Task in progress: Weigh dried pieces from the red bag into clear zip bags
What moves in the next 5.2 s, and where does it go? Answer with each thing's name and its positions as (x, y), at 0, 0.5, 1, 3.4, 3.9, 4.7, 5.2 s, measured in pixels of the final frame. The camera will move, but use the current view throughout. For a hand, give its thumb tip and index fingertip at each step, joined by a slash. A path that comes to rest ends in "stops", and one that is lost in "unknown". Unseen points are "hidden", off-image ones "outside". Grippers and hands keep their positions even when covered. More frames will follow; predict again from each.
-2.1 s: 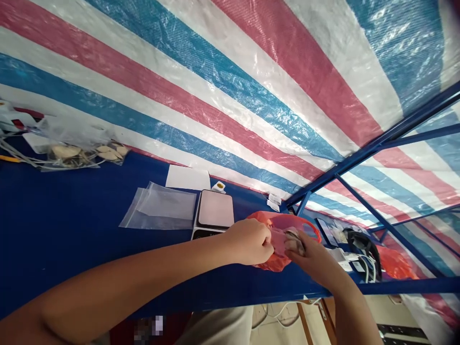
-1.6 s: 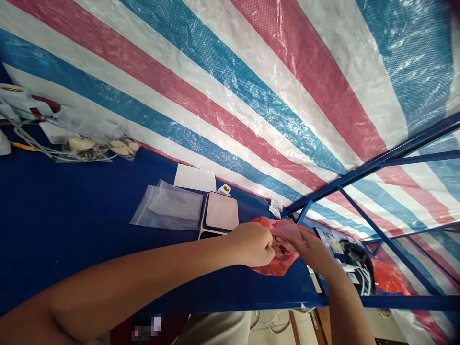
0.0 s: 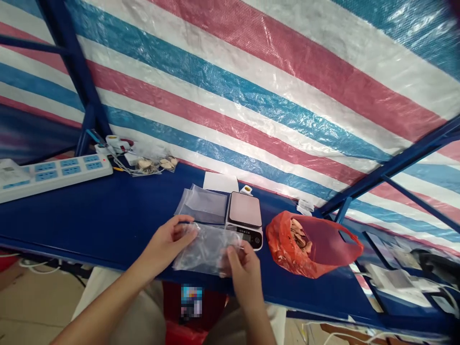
clear zip bag: (207, 249) (194, 246) (191, 247) (191, 246) (191, 246) (191, 248) (194, 252)
left hand: (202, 231)/(195, 222) (183, 226)/(180, 214) (181, 226)/(179, 215) (179, 226)/(178, 217) stops
right hand: (230, 244)/(229, 245) (217, 290)/(213, 297) (191, 309)/(193, 287) unknown

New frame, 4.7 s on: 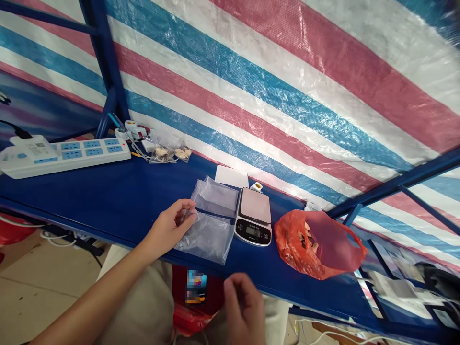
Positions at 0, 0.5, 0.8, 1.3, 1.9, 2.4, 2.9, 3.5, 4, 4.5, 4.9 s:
clear zip bag: (206, 237) (210, 241) (209, 241) (215, 237) (215, 235) (212, 234) (211, 231) (218, 230) (214, 233) (213, 231) (214, 197)
left hand: (197, 215)/(195, 206) (200, 215)/(196, 209) (200, 207)/(193, 203) (200, 216)/(197, 204) (199, 216)/(191, 200) (203, 219)/(198, 205) (199, 225)/(198, 208) (202, 224)/(202, 212) (196, 229)/(199, 218) (194, 224)/(197, 222) (199, 195)/(190, 198)
right hand: (224, 282)/(219, 288) (234, 240)/(227, 247) (237, 241)/(229, 244) (237, 237)/(231, 238) (236, 235)/(230, 236) (233, 237)/(225, 242) (224, 239)/(228, 227) (240, 232)/(240, 228) (234, 236)/(232, 229) (237, 235)/(230, 232) (242, 232)/(238, 226)

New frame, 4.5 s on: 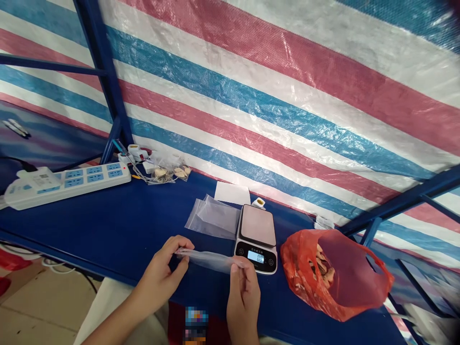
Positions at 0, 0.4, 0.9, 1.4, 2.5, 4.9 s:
clear zip bag: (208, 260) (209, 220) (218, 212) stops
clear zip bag: (161, 170) (161, 170) (161, 170) (161, 170) (161, 172) (301, 272)
clear zip bag: (180, 170) (180, 170) (180, 170) (180, 170) (179, 169) (316, 267)
left hand: (189, 253)/(192, 249) (194, 218)/(186, 222) (213, 205)/(204, 193) (163, 183)/(148, 192) (173, 165)/(165, 164) (314, 264)/(301, 263)
right hand: (236, 264)/(230, 259) (242, 260)/(238, 251) (244, 262)/(239, 252) (231, 267)/(247, 298) (223, 264)/(235, 296) unknown

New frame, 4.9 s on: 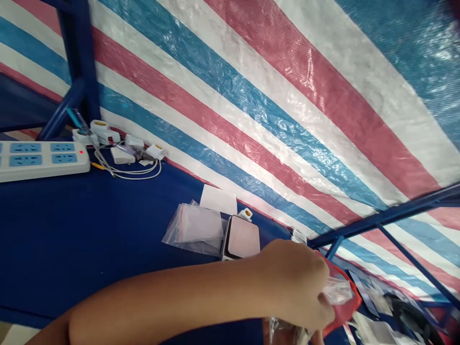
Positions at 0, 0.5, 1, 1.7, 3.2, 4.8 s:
clear zip bag: (305, 314) (325, 321) (382, 331) (322, 280) (321, 279) (290, 315)
clear zip bag: (316, 305) (333, 318) (390, 332) (324, 280) (323, 279) (289, 305)
red plastic bag of dried pieces: (339, 292) (339, 292) (305, 284) (310, 290) hidden (327, 296)
left hand: (323, 308)/(308, 305) (352, 289)/(340, 286) (298, 321)/(322, 320) (288, 310)/(298, 305) unknown

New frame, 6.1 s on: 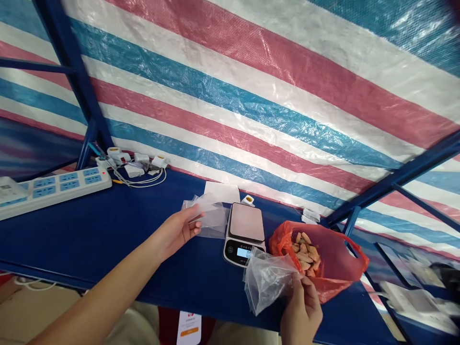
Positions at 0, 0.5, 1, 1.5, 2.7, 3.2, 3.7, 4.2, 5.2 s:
clear zip bag: (269, 281) (266, 285) (264, 290) (263, 289) (195, 248) (180, 248) (191, 245) (187, 239) (192, 248)
clear zip bag: (272, 272) (270, 274) (269, 279) (269, 278) (198, 238) (210, 211) (216, 210) stops
left hand: (202, 207)/(201, 211) (215, 226)/(208, 225) (209, 207)/(212, 195) (210, 201)/(217, 200) (188, 243)/(177, 227) (173, 240)/(166, 228) (177, 232)/(176, 229) (164, 224)/(169, 230) (170, 230)/(171, 245)
right hand: (297, 276)/(294, 280) (294, 275)/(291, 277) (293, 275)/(289, 278) (293, 277)/(289, 279) (225, 225)/(221, 224) (230, 211)/(234, 200) (206, 234)/(207, 244) (205, 231)/(204, 237) (216, 223)/(211, 235)

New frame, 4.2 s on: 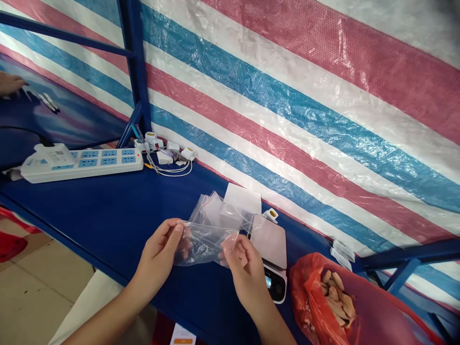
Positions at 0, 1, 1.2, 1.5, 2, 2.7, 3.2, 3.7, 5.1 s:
clear zip bag: (205, 244) (208, 256) (210, 257) (208, 255) (210, 257) (226, 220) (224, 220) (230, 225) hidden
clear zip bag: (243, 221) (243, 221) (243, 221) (253, 226) (251, 215) (281, 214) (278, 215) (276, 226) (231, 243)
left hand: (186, 224)/(188, 230) (190, 231)/(187, 247) (190, 233)/(181, 252) (189, 232)/(181, 251) (195, 232)/(190, 249) (226, 198)/(228, 188) (226, 222)/(227, 204) (220, 200)/(220, 197) (211, 217)/(204, 236)
right hand: (228, 243)/(223, 248) (240, 236)/(229, 247) (239, 236)/(231, 247) (273, 227)/(278, 225) (262, 221)/(259, 220) (302, 230)/(299, 228) (296, 230)/(292, 228) (287, 236)/(285, 232) (260, 230)/(250, 240)

